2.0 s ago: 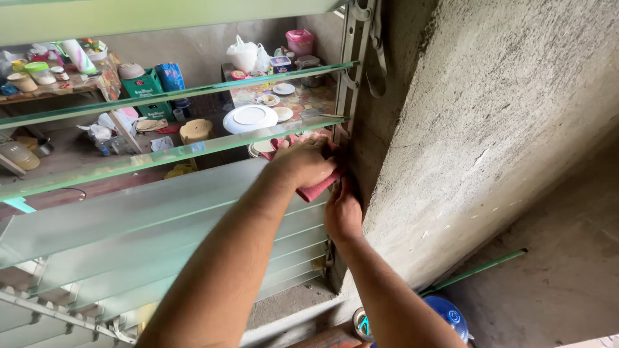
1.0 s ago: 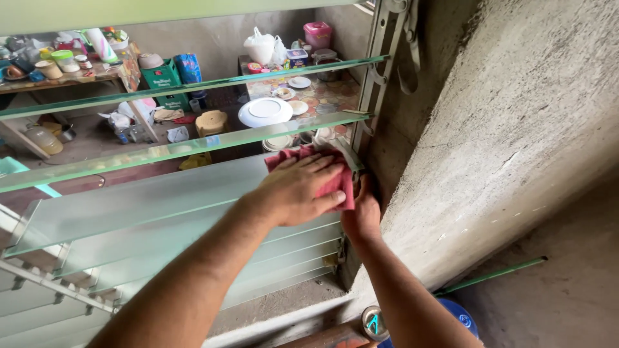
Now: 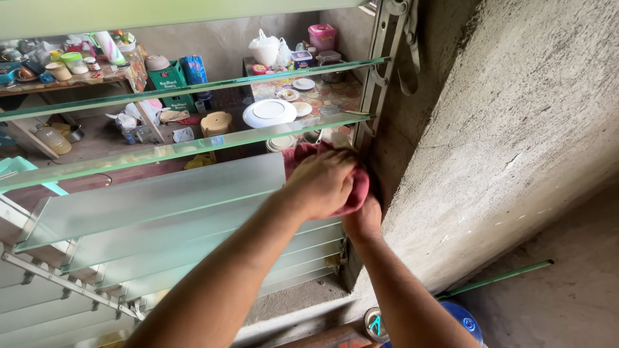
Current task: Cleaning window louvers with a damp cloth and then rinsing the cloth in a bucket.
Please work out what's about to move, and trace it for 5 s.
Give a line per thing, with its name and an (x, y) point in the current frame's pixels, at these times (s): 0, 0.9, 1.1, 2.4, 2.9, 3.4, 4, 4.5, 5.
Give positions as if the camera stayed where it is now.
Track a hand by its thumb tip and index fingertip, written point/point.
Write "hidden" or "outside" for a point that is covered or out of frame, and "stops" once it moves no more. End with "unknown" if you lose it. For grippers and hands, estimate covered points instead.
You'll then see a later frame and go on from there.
red cleaning cloth: (334, 177) (321, 178) (324, 183) (207, 189) (193, 199) (318, 162) (314, 156) (224, 177) (190, 181)
left hand: (349, 176)/(353, 163) (341, 184)/(341, 168) (344, 182)/(341, 168) (153, 203)/(147, 185) (158, 206)/(153, 186) (154, 205)/(150, 188) (157, 201)/(152, 186) (155, 202)/(152, 182) (102, 213)/(99, 187)
right hand: (343, 198)/(348, 187) (354, 252)/(364, 267) (351, 252)/(358, 260) (191, 201)/(207, 178) (189, 209)/(196, 195) (317, 165)/(321, 166) (302, 160)/(311, 160) (234, 181)/(216, 176) (161, 199)/(151, 187)

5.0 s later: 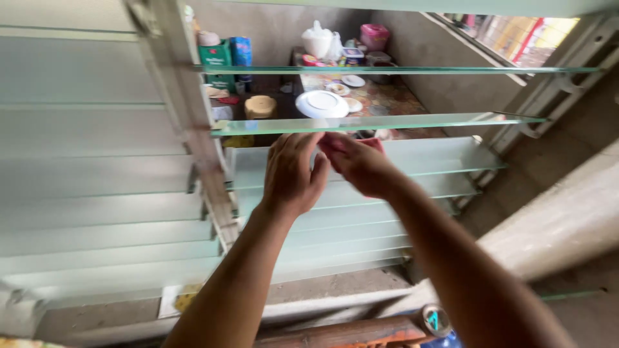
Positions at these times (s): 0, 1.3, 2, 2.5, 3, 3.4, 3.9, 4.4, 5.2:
red cleaning cloth: (356, 146) (251, 164) (270, 172) (268, 177) (270, 176) (278, 180) (268, 179) (270, 156) (269, 163)
left hand: (318, 158)/(316, 135) (242, 197)/(245, 195) (234, 183)/(244, 198) (240, 181)/(248, 198) (231, 185)/(246, 196) (225, 176)/(235, 198) (234, 172)/(237, 191) (240, 173)/(241, 192) (241, 174)/(245, 175)
right hand: (327, 158)/(313, 146) (251, 164)/(237, 151) (239, 166)/(246, 164) (247, 172)/(253, 160) (244, 179)/(255, 158) (262, 184)/(267, 173) (259, 185)/(264, 176) (235, 153)/(233, 132) (245, 160)/(231, 144)

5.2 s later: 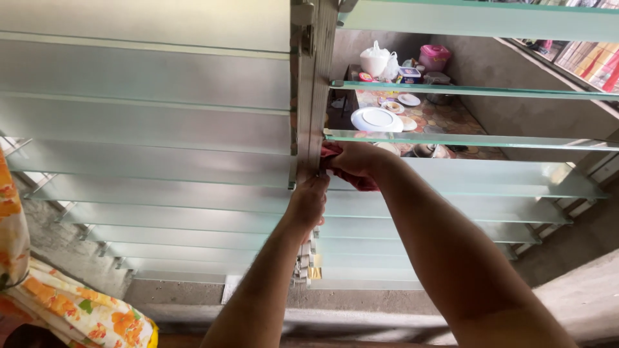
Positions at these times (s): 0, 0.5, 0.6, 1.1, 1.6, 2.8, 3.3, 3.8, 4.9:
red cleaning cloth: (346, 168) (356, 160) (353, 158) (457, 176) (472, 177) (325, 178) (322, 176) (332, 174) (345, 180)
left hand: (325, 175)/(327, 176) (325, 178)/(322, 159) (324, 171)/(322, 168) (323, 179)/(322, 198) (326, 178)/(322, 195) (300, 218)/(302, 224) (299, 219)/(296, 226) (304, 217)/(304, 224) (312, 191)/(318, 201)
right hand: (327, 163)/(315, 148) (324, 154)/(329, 151) (328, 156)/(331, 153) (428, 175)/(429, 165) (469, 168)/(450, 170) (299, 179)/(317, 156) (299, 170)/(314, 162) (331, 152)/(324, 151) (325, 188)/(327, 179)

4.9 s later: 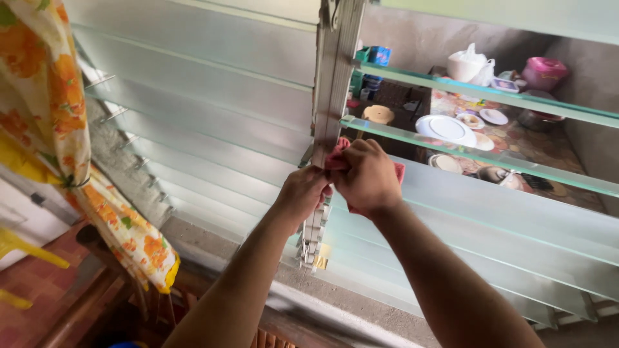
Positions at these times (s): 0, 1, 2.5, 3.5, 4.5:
red cleaning cloth: (356, 168) (342, 163) outside outside outside
left hand: (325, 174)/(328, 185) (321, 165)/(328, 176) (475, 258)/(456, 264) (510, 342)/(502, 336) (437, 297)/(436, 300)
right hand: (334, 171)/(338, 162) (312, 207)/(334, 145) outside outside outside/(508, 339)

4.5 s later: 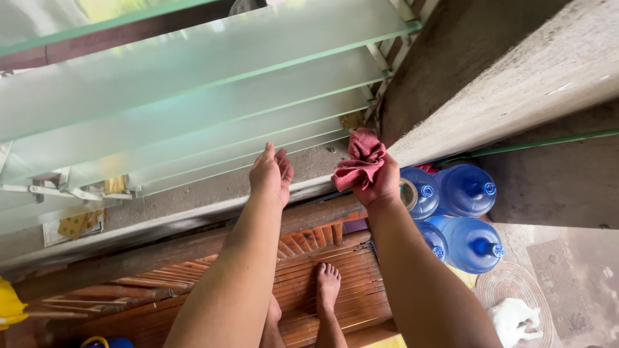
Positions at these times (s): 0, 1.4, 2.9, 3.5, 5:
red cleaning cloth: (359, 161) (311, 164) (314, 179) hidden (335, 164)
left hand: (270, 146)/(276, 148) (273, 140)/(278, 150) (354, 141)/(344, 138) (349, 131)/(345, 123) (343, 125)/(337, 120)
right hand: (379, 145)/(362, 139) (328, 139)/(323, 142) (324, 145)/(318, 150) (322, 142)/(317, 144) (355, 140)/(351, 138)

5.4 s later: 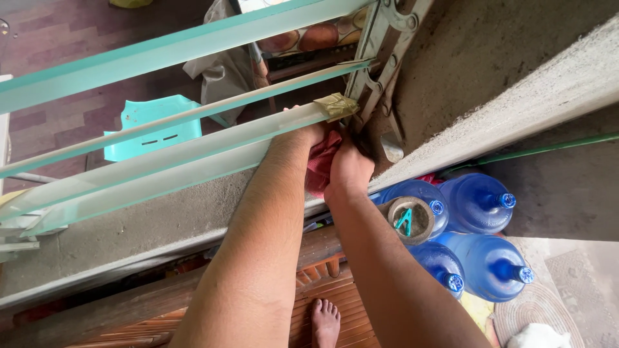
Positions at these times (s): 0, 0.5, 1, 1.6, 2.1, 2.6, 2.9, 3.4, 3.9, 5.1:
red cleaning cloth: (321, 162) (320, 163) (321, 167) (314, 170) (319, 180) (322, 192) (325, 192) (321, 187) (320, 182) (311, 180)
left hand: (324, 118)/(320, 113) (329, 124)/(319, 113) (328, 112)/(326, 108) (329, 124)/(328, 114) (329, 116)/(329, 112) (301, 159)/(300, 133) (297, 148)/(300, 139) (298, 153)/(308, 138) (320, 147)/(320, 140) (325, 142)/(322, 139)
right hand: (345, 139)/(344, 139) (345, 132)/(350, 127) (346, 138)/(334, 134) (334, 139)/(317, 139) (338, 145)/(323, 151) (334, 161)/(335, 149) (337, 160)/(340, 154) (347, 138)/(338, 142) (343, 137)/(348, 136) (343, 151)/(325, 142)

